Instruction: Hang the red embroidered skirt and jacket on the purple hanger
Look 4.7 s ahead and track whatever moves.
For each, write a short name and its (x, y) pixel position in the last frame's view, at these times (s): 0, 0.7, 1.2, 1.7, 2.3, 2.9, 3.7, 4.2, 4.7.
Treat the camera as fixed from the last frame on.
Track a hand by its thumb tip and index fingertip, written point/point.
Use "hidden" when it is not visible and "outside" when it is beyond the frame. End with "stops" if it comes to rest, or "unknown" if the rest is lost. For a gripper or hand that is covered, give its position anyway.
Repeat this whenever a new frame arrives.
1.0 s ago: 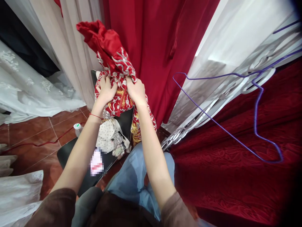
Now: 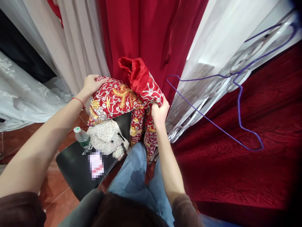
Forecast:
red embroidered skirt: (149, 101) (163, 130) (189, 145) (172, 148) (173, 146) (171, 143) (170, 138) (169, 137) (166, 138)
red jacket with gold dragon embroidery: (112, 99) (121, 100) stops
left hand: (107, 80)/(101, 85) (154, 101)/(154, 105) (194, 106)/(176, 113) (160, 113)/(158, 110) (162, 116)/(154, 113) (167, 106)/(159, 108) unknown
right hand: (155, 101)/(152, 96) (174, 135)/(172, 136) (222, 146)/(247, 130) (214, 153)/(207, 147) (231, 150)/(228, 144) (200, 134)/(197, 130) (208, 138)/(208, 138) (203, 136)/(201, 136) (200, 135)/(199, 135)

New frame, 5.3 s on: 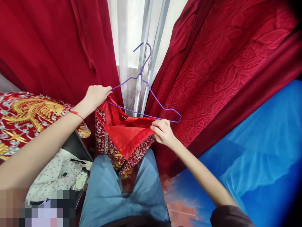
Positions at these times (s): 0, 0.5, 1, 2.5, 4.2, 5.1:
red embroidered skirt: (124, 140) (132, 139) (138, 137) (133, 131) (132, 129) (135, 127)
purple wire hanger: (140, 95) (140, 97) (142, 94) (142, 86) stops
left hand: (113, 92)/(109, 93) (111, 93)/(107, 95) (111, 95)/(109, 98) (118, 84)/(123, 85) unknown
right hand: (154, 129)/(149, 128) (175, 136)/(173, 138) (190, 114)/(184, 114) (148, 95)/(150, 97) (146, 97)/(147, 98) (117, 131)/(119, 134)

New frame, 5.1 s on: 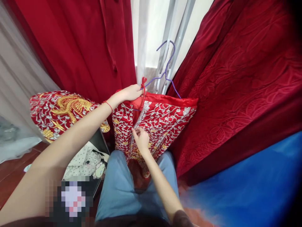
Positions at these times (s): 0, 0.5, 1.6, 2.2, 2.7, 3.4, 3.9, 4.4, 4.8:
left hand: (147, 92)/(139, 96) (152, 98)/(145, 94) (152, 88)/(150, 95) (147, 99)/(145, 98) (148, 97)/(146, 98) (135, 77)/(131, 77) (131, 135)/(131, 135) (134, 135)/(134, 135) (137, 139)/(137, 141)
right hand: (133, 128)/(134, 132) (133, 129)/(133, 133) (167, 93)/(166, 93) (131, 133)/(135, 135) (133, 131)/(134, 131) (132, 135)/(131, 136) (131, 133)/(132, 136) (132, 105)/(130, 110) (130, 87)/(133, 90)

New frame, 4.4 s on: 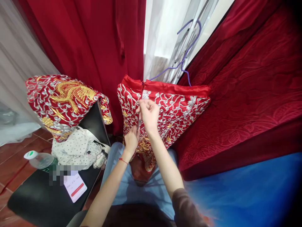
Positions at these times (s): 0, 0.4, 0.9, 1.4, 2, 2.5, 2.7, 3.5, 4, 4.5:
left hand: (138, 129)/(138, 129) (141, 133)/(140, 135) (141, 132)/(139, 135) (129, 118)/(136, 120) (142, 118)/(145, 119) (139, 120)/(146, 120) (144, 123)/(148, 123) (131, 93)/(140, 101) (138, 92)/(136, 90) (134, 96)/(135, 92)
right hand: (141, 97)/(138, 103) (141, 75)/(143, 79) (139, 79)/(137, 82) (138, 126)/(137, 129) (150, 141)/(144, 132) (142, 146)/(138, 142) (143, 138)/(144, 134) (141, 138)/(141, 142) (141, 139)/(141, 143) (144, 140)/(144, 144)

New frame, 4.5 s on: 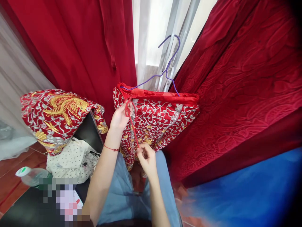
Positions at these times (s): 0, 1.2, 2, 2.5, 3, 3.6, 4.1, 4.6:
left hand: (126, 105)/(127, 102) (120, 129)/(125, 129) (132, 116)/(136, 119) (134, 122)/(133, 119) (130, 117)/(130, 115) (126, 109)/(128, 113) (133, 119)/(135, 119) (133, 105)/(133, 108)
right hand: (138, 148)/(138, 153) (137, 148)/(136, 151) (138, 146)/(138, 150) (135, 123)/(135, 118) (141, 116)/(139, 111) (136, 120)/(135, 123) (130, 111)/(129, 111) (136, 106)/(135, 109)

